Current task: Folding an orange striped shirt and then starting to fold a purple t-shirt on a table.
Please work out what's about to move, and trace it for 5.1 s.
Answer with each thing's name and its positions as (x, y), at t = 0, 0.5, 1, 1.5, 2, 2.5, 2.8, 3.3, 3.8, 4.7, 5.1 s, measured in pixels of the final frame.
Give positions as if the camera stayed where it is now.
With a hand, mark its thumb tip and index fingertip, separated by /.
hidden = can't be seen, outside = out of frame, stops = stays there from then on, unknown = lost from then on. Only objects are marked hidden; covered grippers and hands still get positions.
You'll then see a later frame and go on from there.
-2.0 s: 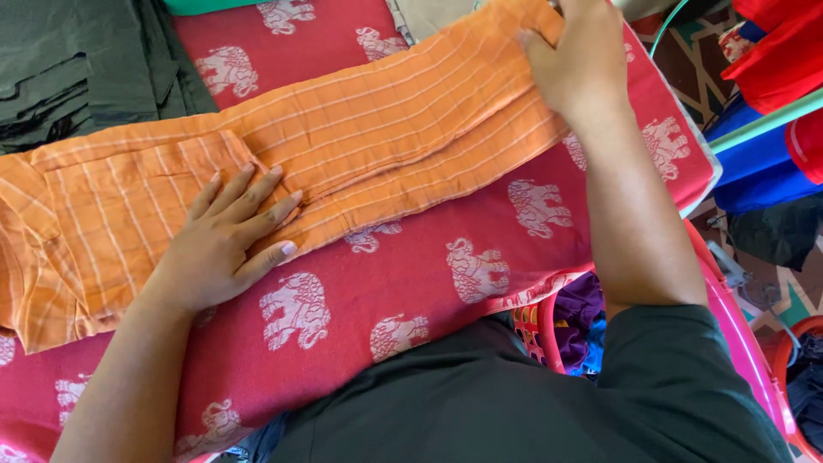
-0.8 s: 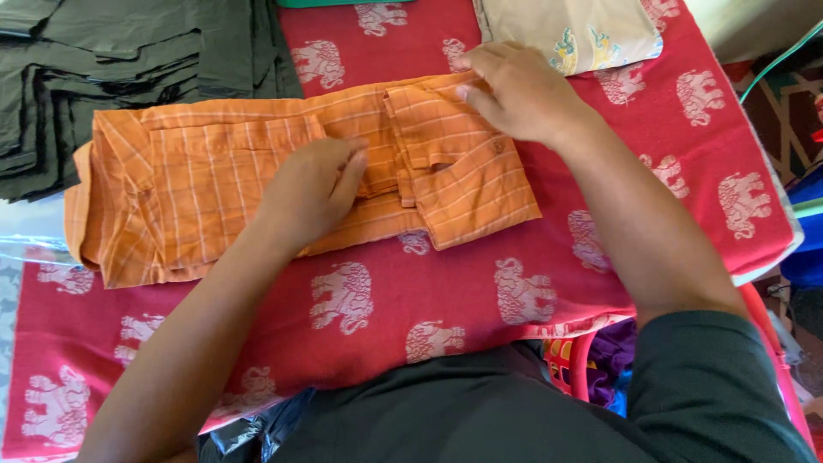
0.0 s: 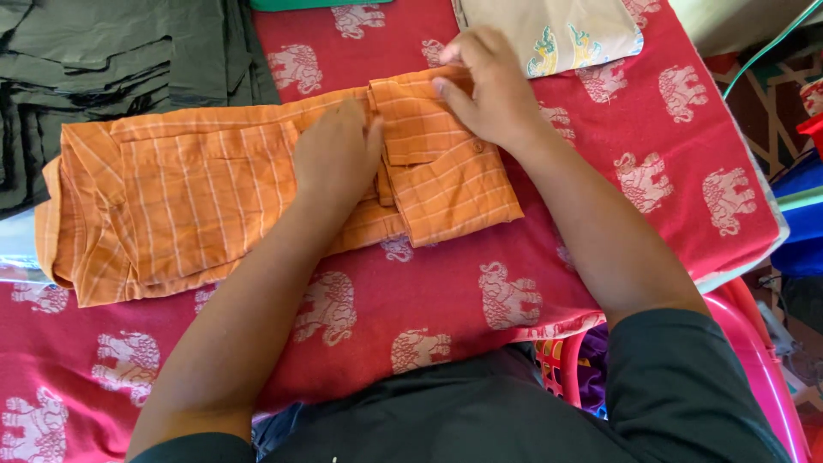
orange striped shirt: (283, 183) (282, 180) (281, 179) (279, 181) (278, 182) (277, 184) (265, 184) (250, 192) (229, 212) (160, 210) (147, 216)
left hand: (377, 120)/(355, 123) (392, 133)/(391, 97) (383, 164)/(392, 147) (369, 109)/(348, 128) (452, 181)/(449, 136) (410, 175)/(402, 128) (419, 139)/(417, 154) (391, 130)/(394, 153) (192, 175)/(198, 181) outside (33, 213)/(22, 242)
right hand: (435, 79)/(447, 66) (411, 171)/(422, 151) (429, 162)/(429, 156) (412, 140)/(424, 131) (472, 93)/(487, 116) (463, 146)/(462, 128) (433, 131)/(440, 95) (438, 132)/(404, 95) (465, 79)/(438, 74) (350, 185)/(339, 164) (229, 187)/(251, 179)

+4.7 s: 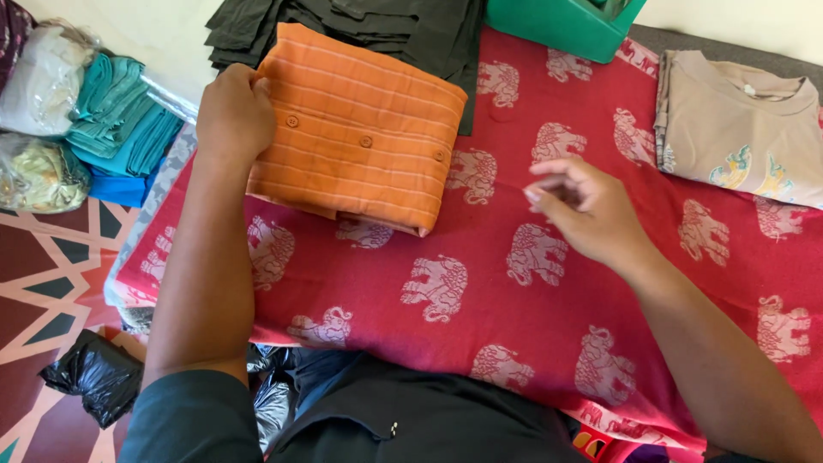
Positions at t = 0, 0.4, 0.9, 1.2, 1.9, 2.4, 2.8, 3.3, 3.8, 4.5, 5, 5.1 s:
orange striped shirt: (358, 135) (357, 135) (371, 138) (503, 160) (575, 190) (573, 189) (571, 198) (568, 196) (564, 195) (612, 198) stops
left hand: (259, 86)/(256, 86) (283, 92)/(260, 109) (294, 96)/(280, 109) (403, 120)/(390, 143) (485, 141)/(458, 148) (578, 188)/(570, 133) (562, 187)/(544, 119) (544, 160)/(530, 105) (520, 154)/(466, 122) (553, 152)/(555, 160) (502, 159)/(534, 100) (510, 142)/(538, 85)
right hand: (536, 192)/(532, 170) (442, 144)/(448, 146) (444, 158)/(453, 133) (593, 171)/(593, 147) (680, 172)/(692, 136) (571, 187)/(582, 137) (598, 170)/(625, 131) (607, 172)/(655, 131) (596, 186)/(624, 156) (545, 222)/(560, 176) (593, 222)/(592, 190) (588, 221)/(586, 189)

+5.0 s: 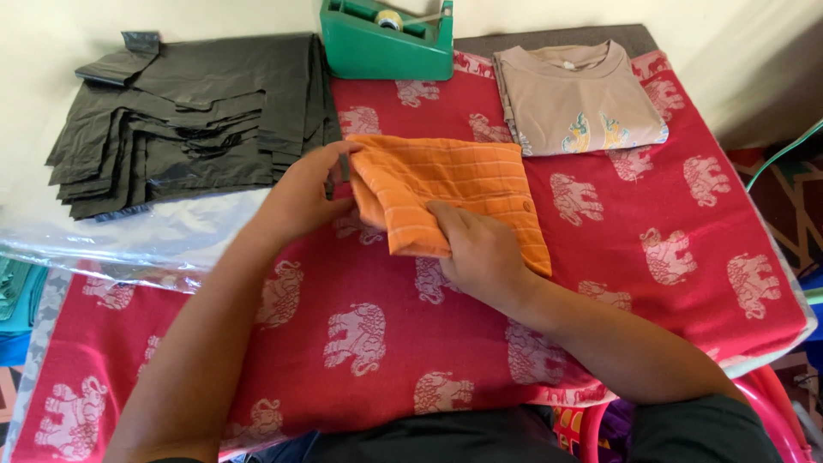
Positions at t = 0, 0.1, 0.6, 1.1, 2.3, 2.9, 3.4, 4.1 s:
orange striped shirt: (447, 199) (446, 200) (427, 201) (410, 225) stops
left hand: (351, 202)/(356, 142) (354, 184)/(350, 130) (357, 192)/(350, 173) (333, 119)/(321, 115) (338, 157)/(323, 154) (343, 166)/(311, 143) (350, 170)/(314, 144) (353, 169)/(321, 147)
right hand: (441, 230)/(427, 203) (436, 231)/(421, 205) (454, 234)/(432, 210) (470, 167)/(469, 149) (458, 170)/(468, 158) (464, 184)/(474, 153) (471, 189)/(480, 153) (468, 192)/(480, 159)

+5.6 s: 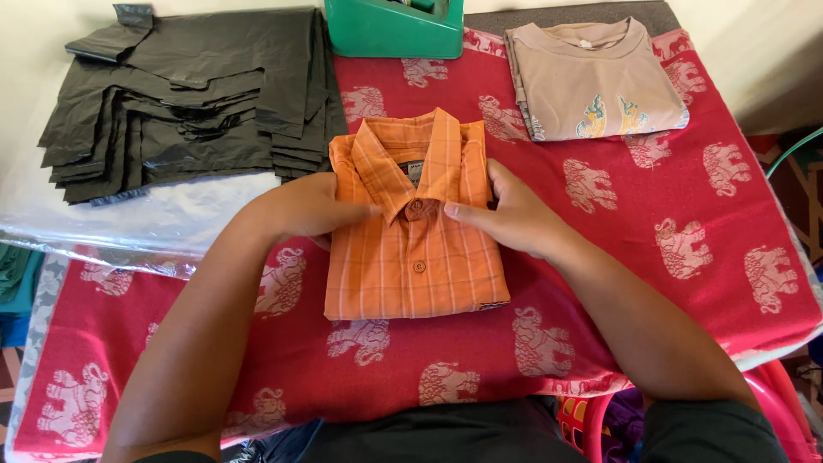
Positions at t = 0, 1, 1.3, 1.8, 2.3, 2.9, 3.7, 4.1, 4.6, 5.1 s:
orange striped shirt: (414, 221) (455, 186) (549, 122) (578, 68) (589, 61) (588, 74) stops
left hand: (370, 211)/(357, 213) (411, 188)/(401, 172) (485, 127)/(487, 110) (545, 95)/(509, 82) (547, 125)/(528, 98) (423, 199)/(426, 165) (415, 201)/(419, 167) (414, 201)/(417, 168) (416, 200)/(417, 166) (414, 200)/(418, 160)
right hand: (442, 214)/(453, 178) (480, 183)/(489, 121) (588, 113)/(598, 48) (624, 73)/(653, 50) (645, 71)/(652, 48) (496, 152)/(514, 116) (493, 155)/(506, 125) (492, 156)/(506, 125) (502, 160)/(509, 125) (583, 247)/(584, 207)

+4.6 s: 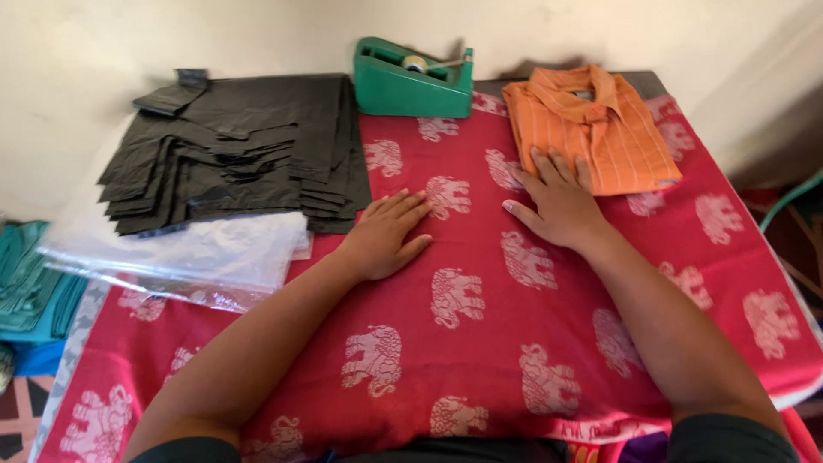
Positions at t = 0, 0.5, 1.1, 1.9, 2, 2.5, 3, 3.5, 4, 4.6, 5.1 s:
purple t-shirt: (637, 451) (637, 451) (637, 451) (625, 457) (622, 454) (658, 447) outside (703, 248) (594, 264) (574, 267) (504, 142)
left hand: (428, 238)/(430, 206) (426, 238)/(430, 200) (432, 220)/(440, 182) (442, 231)/(451, 191) (442, 234)/(448, 192) (436, 235)/(441, 193) (431, 242)/(432, 201) (421, 247)/(420, 203) (419, 228)/(400, 160) (428, 176)/(430, 162) (277, 82)/(271, 80)
right hand: (509, 204)/(516, 172) (588, 289)/(589, 250) (703, 439)/(716, 441) (617, 435)/(655, 432) (632, 433)/(651, 427) outside/(705, 461) outside (766, 76)/(747, 60) (561, 333)/(600, 239) (704, 323)/(710, 289) (725, 118)/(767, 67)

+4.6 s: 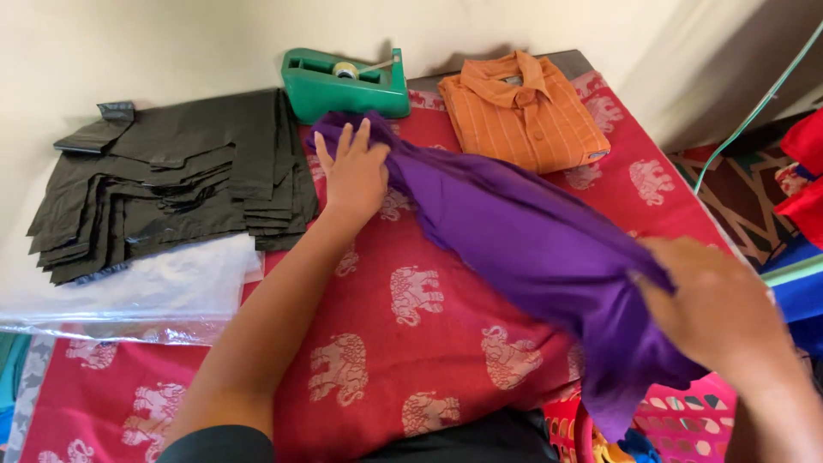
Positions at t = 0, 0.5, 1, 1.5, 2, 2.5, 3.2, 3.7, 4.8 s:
purple t-shirt: (521, 238) (427, 122) (404, 174) (387, 180) (388, 181) (391, 184) (397, 190) (404, 193) (399, 183)
left hand: (381, 168)/(382, 154) (199, 84)/(194, 82) (312, 207)/(301, 191) (316, 222)/(314, 201) (333, 243)/(326, 225) (369, 249)/(354, 214) (337, 224)/(328, 207) (345, 239)/(342, 239) (278, 192)/(273, 174)
right hand: (638, 275)/(642, 243) (627, 80)/(651, 29) (514, 130)/(513, 128) (422, 212)/(420, 205) (476, 150)/(481, 140) (445, 195)/(436, 166) (423, 227)/(426, 219) (509, 138)/(517, 127) (573, 114)/(565, 111)

